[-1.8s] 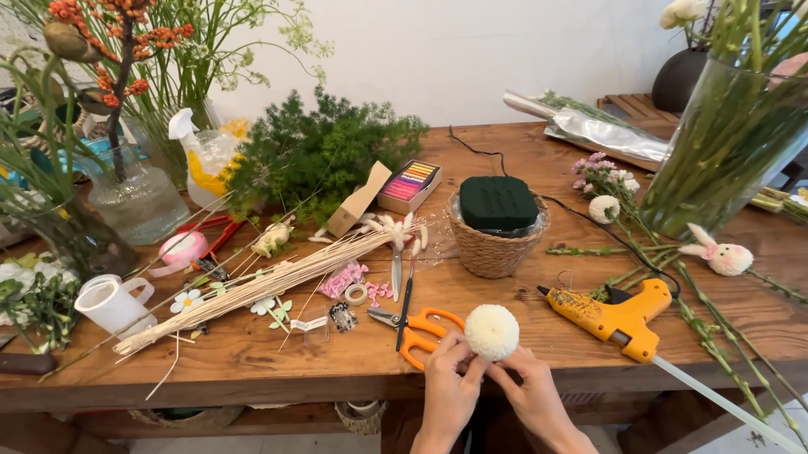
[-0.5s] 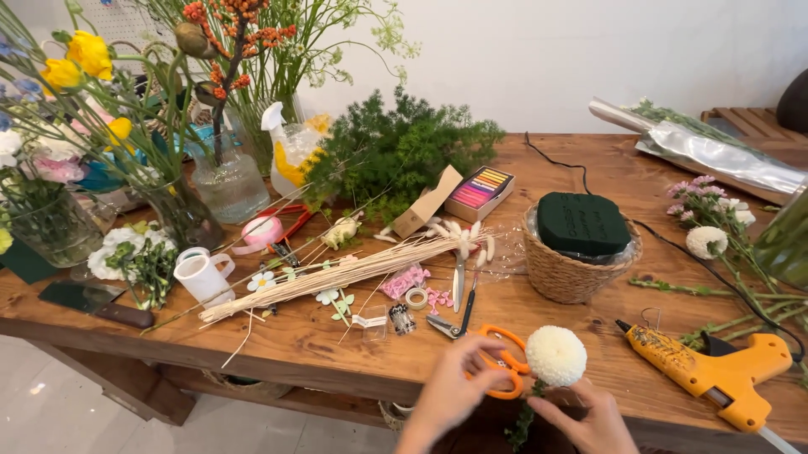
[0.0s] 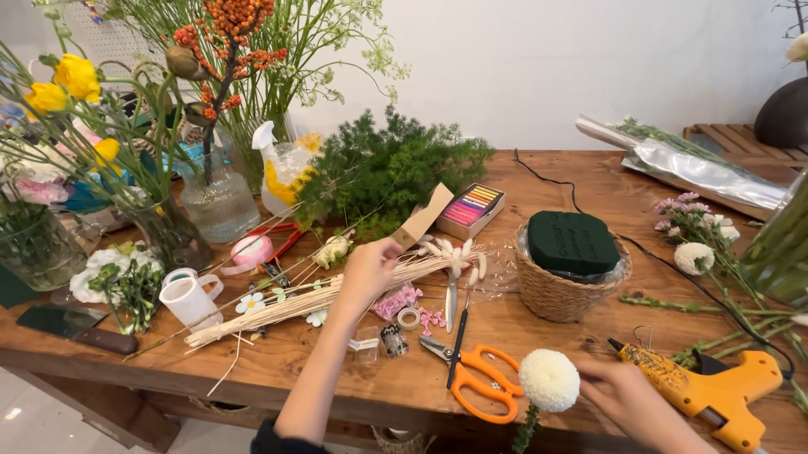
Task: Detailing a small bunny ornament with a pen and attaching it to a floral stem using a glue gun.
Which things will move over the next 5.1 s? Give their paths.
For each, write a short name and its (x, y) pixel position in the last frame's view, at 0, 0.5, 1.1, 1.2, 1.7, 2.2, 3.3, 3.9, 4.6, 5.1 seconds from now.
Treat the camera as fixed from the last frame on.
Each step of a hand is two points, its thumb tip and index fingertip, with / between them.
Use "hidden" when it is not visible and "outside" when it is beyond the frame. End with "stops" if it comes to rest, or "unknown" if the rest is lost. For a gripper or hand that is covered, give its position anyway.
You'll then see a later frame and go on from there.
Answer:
orange-handled scissors: (473, 376) (473, 376) (511, 354) (530, 355) (546, 350) (548, 361) (496, 304) (485, 312) (495, 311) (489, 296)
thin black pen: (458, 343) (458, 343) (485, 320) (495, 319) (497, 294) (531, 288) (531, 288) hidden hidden hidden
left hand: (396, 263)/(405, 253) (450, 268)/(457, 260) (442, 241)/(442, 237) (436, 234)/(441, 240) (464, 270)/(450, 253) (447, 264)/(446, 230) (447, 262)/(470, 227) (446, 254)/(456, 246) (462, 259)/(457, 262) (458, 245)/(454, 227)
right hand: (571, 384)/(550, 363) (487, 365)/(478, 353) (539, 377)/(506, 331) (574, 379)/(534, 341) (559, 372)/(527, 334) (561, 394)/(528, 373) (486, 315)/(497, 302) (483, 318)/(492, 308) (495, 321)/(503, 303) (483, 305)/(495, 289)

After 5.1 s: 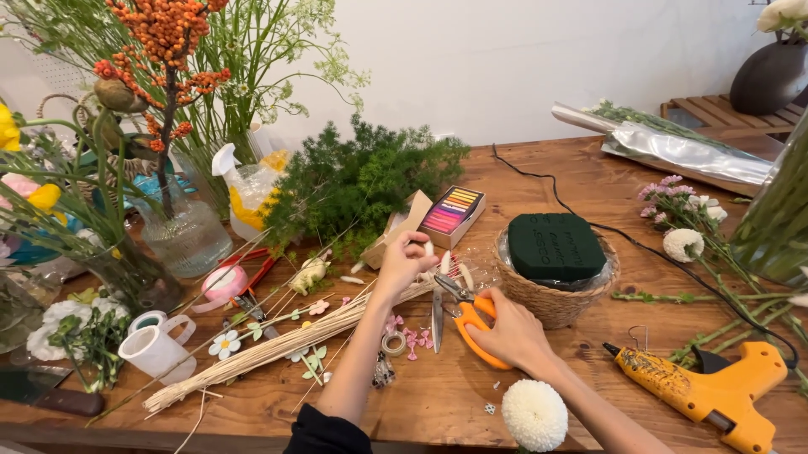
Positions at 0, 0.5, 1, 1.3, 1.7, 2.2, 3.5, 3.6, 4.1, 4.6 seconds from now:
orange-handled scissors: (472, 315) (468, 318) (471, 322) (476, 317) (466, 315) (456, 318) outside stops
yellow hot glue gun: (702, 392) (702, 392) (702, 392) (702, 392) (702, 392) (702, 392) (693, 394) (706, 379) outside (799, 402)
bundle of dried bunny tail grass: (295, 339) (295, 342) (292, 342) (294, 342) (297, 340) (294, 341) (296, 358) stops
fluffy white bunny tail tuft: (428, 248) (440, 255) hidden hidden hidden hidden hidden hidden (439, 304) (526, 281)
fluffy white bunny tail tuft: hidden hidden hidden hidden (425, 254) (422, 259) hidden hidden (450, 424) (450, 424)
left hand: (436, 260)/(431, 241) (447, 268)/(441, 242) (428, 276)/(422, 267) (430, 265)/(422, 246) (432, 263)/(420, 236) (428, 265)/(417, 240) (462, 373)/(461, 346) (461, 376)/(468, 352) (449, 312)/(437, 281) (530, 287)/(513, 244)
right hand: (468, 324)/(479, 304) (470, 330)/(478, 305) (475, 338)/(482, 315) (476, 330)/(483, 306) (461, 327)/(472, 301) (458, 327)/(471, 298) (750, 386)/(683, 360) (741, 376)/(694, 348) outside (715, 392)/(687, 359)

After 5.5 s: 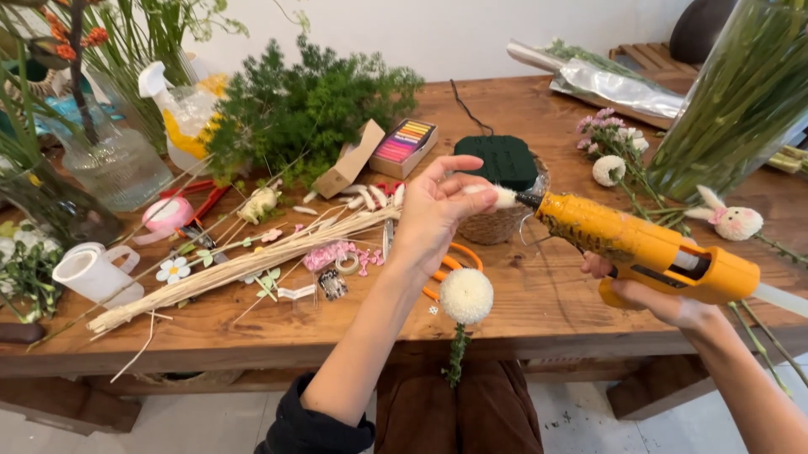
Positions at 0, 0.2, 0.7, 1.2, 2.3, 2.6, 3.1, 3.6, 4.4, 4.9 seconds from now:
white pompom flower on a green stem: (466, 295) (466, 295) (466, 295) (466, 295) (471, 282) (471, 276) stops
yellow hot glue gun: (641, 250) (640, 253) (638, 252) (545, 275) (540, 257) (545, 255) (545, 251) stops
fluffy white bunny tail tuft: (492, 195) (492, 198) (489, 203) (417, 238) (477, 247) (457, 240) (467, 245) (463, 247) (458, 242) (466, 233)
left hand: (493, 194)/(481, 166) (491, 197)/(479, 168) (482, 207)/(480, 175) (428, 243)/(411, 186) (471, 254)/(527, 209) (459, 251)/(488, 191) (443, 243)/(481, 198) (440, 236)/(481, 226) (423, 240)/(447, 201) (473, 243)/(467, 248)
right hand: (612, 278)/(600, 271) (615, 283)/(595, 272) (602, 281)/(595, 272) (488, 330)/(496, 268) (470, 303)/(500, 259) (469, 305)/(505, 264) (467, 296)/(506, 264) (465, 299)/(503, 264) (467, 295)/(503, 262) (469, 294)/(505, 264)

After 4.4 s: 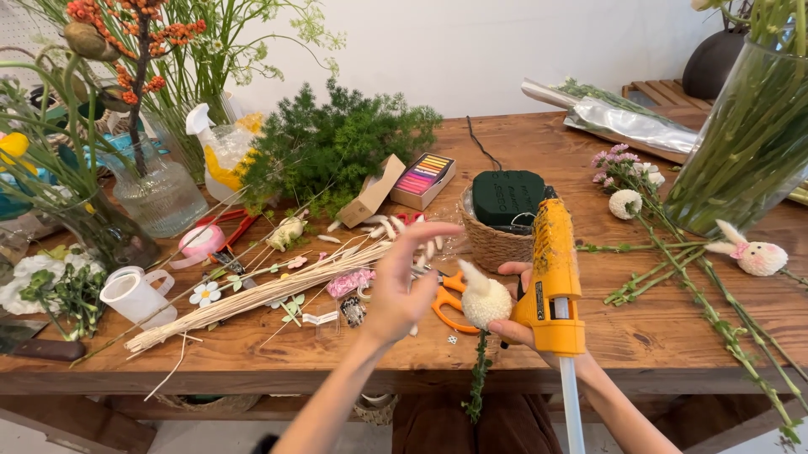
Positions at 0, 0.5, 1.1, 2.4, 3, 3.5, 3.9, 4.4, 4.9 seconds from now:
yellow hot glue gun: (553, 281) (555, 281) (554, 282) (547, 282) (630, 255) (606, 266) (600, 264) (600, 264) (592, 267)
fluffy white bunny tail tuft: (471, 274) (479, 265) (474, 272) (470, 279) (477, 289) stops
fluffy white bunny tail tuft: (413, 329) hidden hidden (411, 329) (444, 183) (471, 203) (470, 206) (467, 207) (475, 217)
left hand: (438, 271)/(460, 235) (486, 274)/(479, 279) (464, 270)/(451, 231) (422, 332)/(412, 332) (453, 195)/(439, 165) (478, 213)/(456, 180) (481, 216)/(457, 181) (476, 218)/(460, 188) (482, 236)/(472, 184)
right hand: (480, 325)/(515, 294) (482, 324)/(517, 295) (483, 325)/(517, 295) (483, 330)/(517, 295) (589, 290)/(578, 271) (577, 293)/(563, 295) (571, 305)/(561, 290) (579, 312)/(571, 296) (524, 324)/(553, 288)

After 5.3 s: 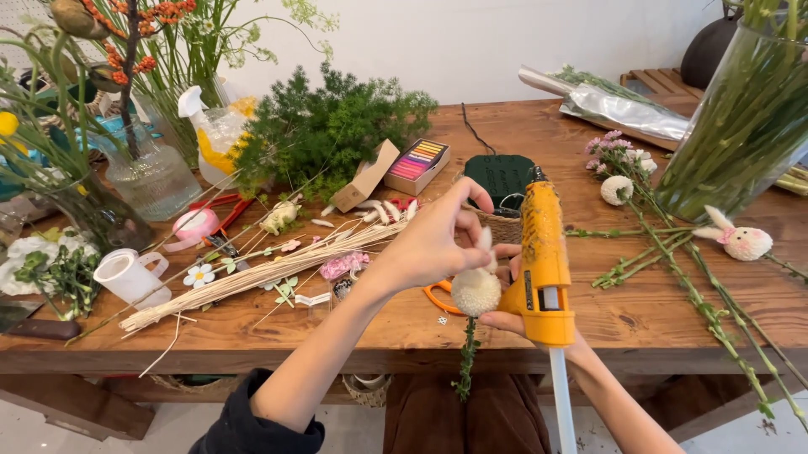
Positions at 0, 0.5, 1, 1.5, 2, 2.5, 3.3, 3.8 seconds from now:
yellow hot glue gun: (542, 267) (538, 260) (540, 257) (546, 257) (551, 256) (554, 258) (705, 254) (689, 227)
fluffy white bunny tail tuft: (486, 246) (491, 247) (497, 252) (501, 253) (505, 250) (503, 254) (509, 268) (509, 268)
small pink bow: hidden hidden hidden hidden hidden hidden (362, 258) (372, 241)
left hand: (491, 270)/(495, 219) (483, 263)/(498, 223) (491, 258)/(507, 228) (498, 255)/(510, 227) (496, 268)/(494, 224) (492, 266)/(499, 225) (374, 286)/(374, 262) (373, 249)/(369, 233)
right hand: (473, 322)/(503, 273) (462, 323)/(503, 280) (462, 310)/(503, 273) (468, 305)/(507, 272) (473, 297)/(510, 269) (486, 301)/(518, 266) (659, 274)/(665, 257) (656, 259)/(646, 246)

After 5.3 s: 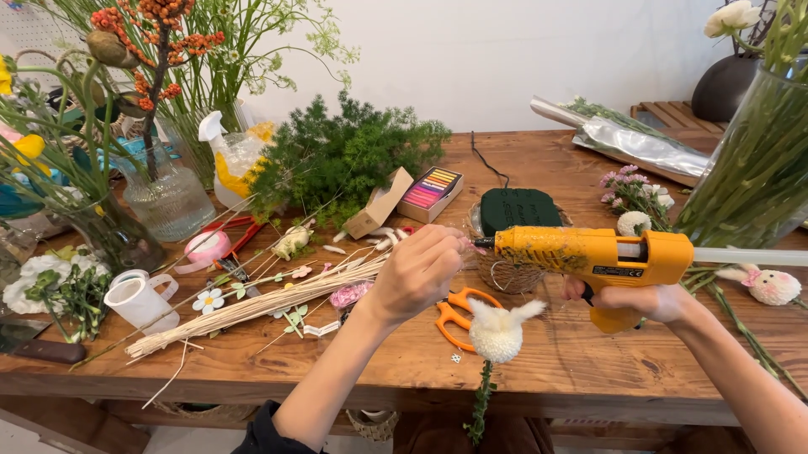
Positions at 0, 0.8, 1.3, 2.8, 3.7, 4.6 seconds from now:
yellow hot glue gun: (593, 259) (652, 277) (635, 326) (620, 353) stops
fluffy white bunny tail tuft: (481, 310) (481, 310) (481, 310) (482, 307) (475, 290) (475, 292)
fluffy white bunny tail tuft: (526, 310) (526, 310) (526, 310) (526, 306) (515, 291) (515, 291)
small pink bow: (475, 247) (440, 226) (388, 243) (390, 327) (491, 315) (490, 312)
left hand: (454, 246)/(455, 267) (424, 235)/(416, 251) (377, 251)/(363, 264) (377, 327)/(334, 311) (480, 321)/(456, 285) (476, 315)/(450, 287)
right hand: (594, 298)/(579, 295) (625, 311)/(613, 291) (656, 326)/(643, 313) (481, 361)/(499, 289) (471, 346)/(485, 288) (470, 347)/(484, 289)

